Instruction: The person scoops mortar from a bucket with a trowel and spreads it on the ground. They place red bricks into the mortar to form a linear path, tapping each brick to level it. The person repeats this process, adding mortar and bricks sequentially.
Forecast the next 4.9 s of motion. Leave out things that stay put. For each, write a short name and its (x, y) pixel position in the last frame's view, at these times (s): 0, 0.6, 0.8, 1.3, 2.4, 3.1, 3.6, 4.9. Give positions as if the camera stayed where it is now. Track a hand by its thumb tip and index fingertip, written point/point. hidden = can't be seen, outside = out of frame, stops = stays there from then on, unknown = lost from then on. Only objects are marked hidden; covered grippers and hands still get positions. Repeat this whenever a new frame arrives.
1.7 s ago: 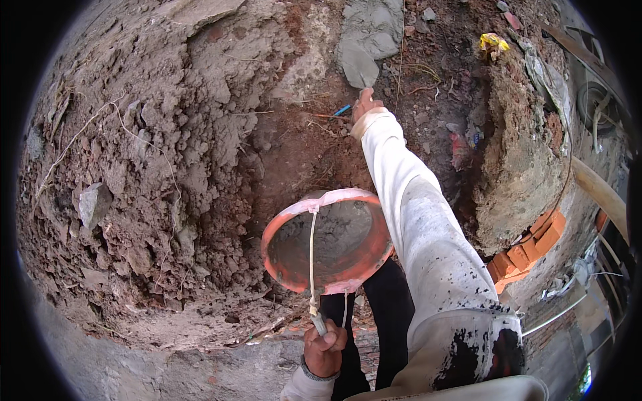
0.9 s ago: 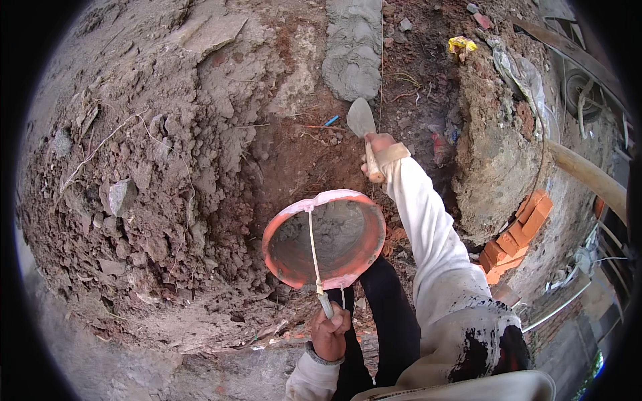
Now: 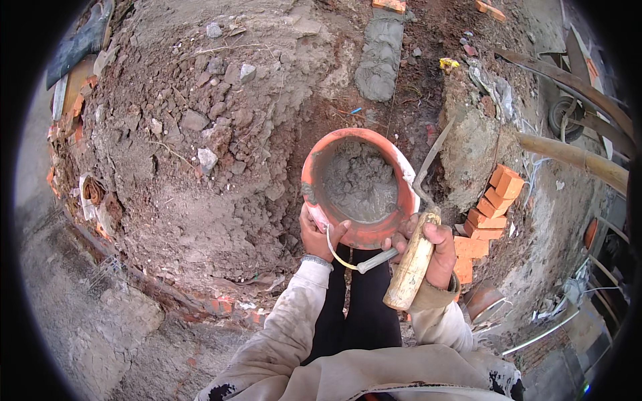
orange mortar bucket: (359, 188) (380, 190) (340, 190) (392, 205) (404, 216) (378, 174) (361, 202) (342, 248)
wooden-handled trowel: (423, 200) (394, 181) (353, 191) (376, 219) (418, 243) (370, 228) (381, 244) (396, 120)
left hand: (350, 222)/(314, 202) (354, 197)/(353, 192) (323, 201)/(319, 196) (346, 239)/(343, 237) (356, 262)/(355, 256) (355, 235)/(354, 216) (326, 252)/(317, 242) (319, 286)/(317, 285)
right hand: (436, 221)/(418, 221) (390, 209)/(399, 190) (367, 216)/(374, 196) (384, 247)/(392, 232) (430, 275)/(435, 255) (382, 266)/(375, 238) (401, 278)/(391, 255) (381, 134)/(387, 137)

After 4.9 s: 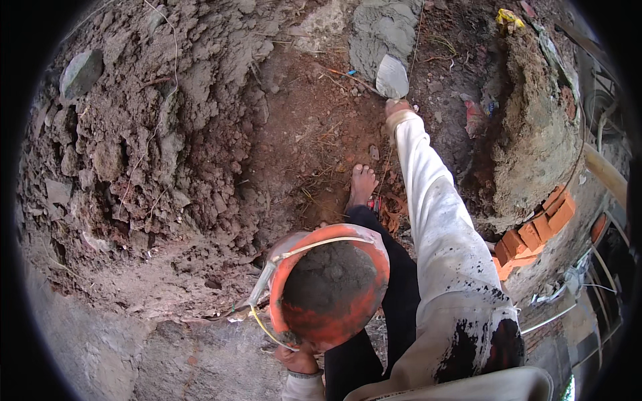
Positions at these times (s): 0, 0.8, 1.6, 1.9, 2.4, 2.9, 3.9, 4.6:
orange mortar bucket: (327, 288) (311, 299) (302, 302) (311, 294) (303, 295) (306, 291) (302, 297) (309, 290)
wooden-handled trowel: (392, 82) (365, 67) (304, 94) (363, 72) (407, 86) (330, 85) (308, 141) (314, 124)
left hand: (301, 343)/(299, 345) (301, 346)/(298, 345) (294, 346)/(292, 348) (293, 341)/(293, 342) (293, 340)/(292, 340) (292, 339)/(289, 338) (287, 340)/(286, 340) (294, 336)/(292, 338)
right hand: (371, 102)/(381, 106) (326, 127)/(334, 119) (311, 138)/(320, 141) (329, 123)/(343, 123) (341, 138)/(359, 121) (322, 137)/(330, 139) (317, 164)/(316, 172) (320, 150)/(324, 161)

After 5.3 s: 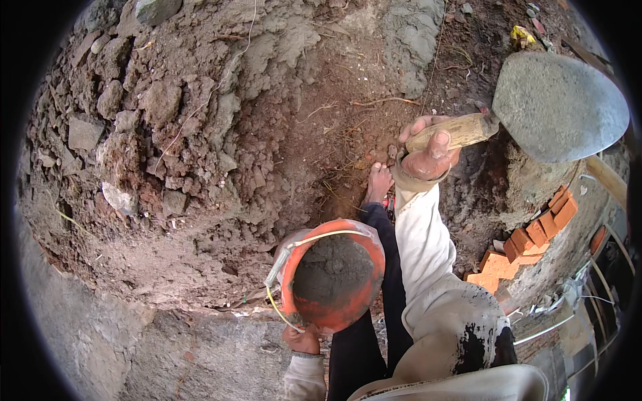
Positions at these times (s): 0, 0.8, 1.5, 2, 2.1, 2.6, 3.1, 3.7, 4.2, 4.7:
orange mortar bucket: (330, 277) (333, 278) (326, 294) (321, 290) (322, 284) (331, 280) (318, 286) (321, 290) (357, 293) (407, 289)
wooden-handled trowel: (527, 112) (384, 86) (561, 293) (402, 60) (393, 67) (391, 95) (392, 142) (421, 187) (463, 286) (382, 268)
thin brown twig: (384, 100) (393, 109) (579, 327) hidden hidden hidden hidden hidden hidden hidden
left hand: (311, 326)/(307, 326) (314, 327)/(312, 327) (298, 337)/(293, 336) (296, 337)/(294, 336) (299, 336)/(296, 336) (307, 332)/(305, 332) (296, 331)/(295, 332) (298, 333)/(293, 336) (306, 335)/(309, 334) (366, 332)/(369, 333)
right hand: (436, 130)/(426, 120) (364, 125)/(368, 121) (532, 331)/(550, 317) (411, 112)/(414, 83) (408, 121)/(405, 89) (409, 144)/(406, 112) (407, 180)/(402, 151) (419, 238)/(433, 219) (435, 337)/(447, 321) (381, 307)/(376, 296)

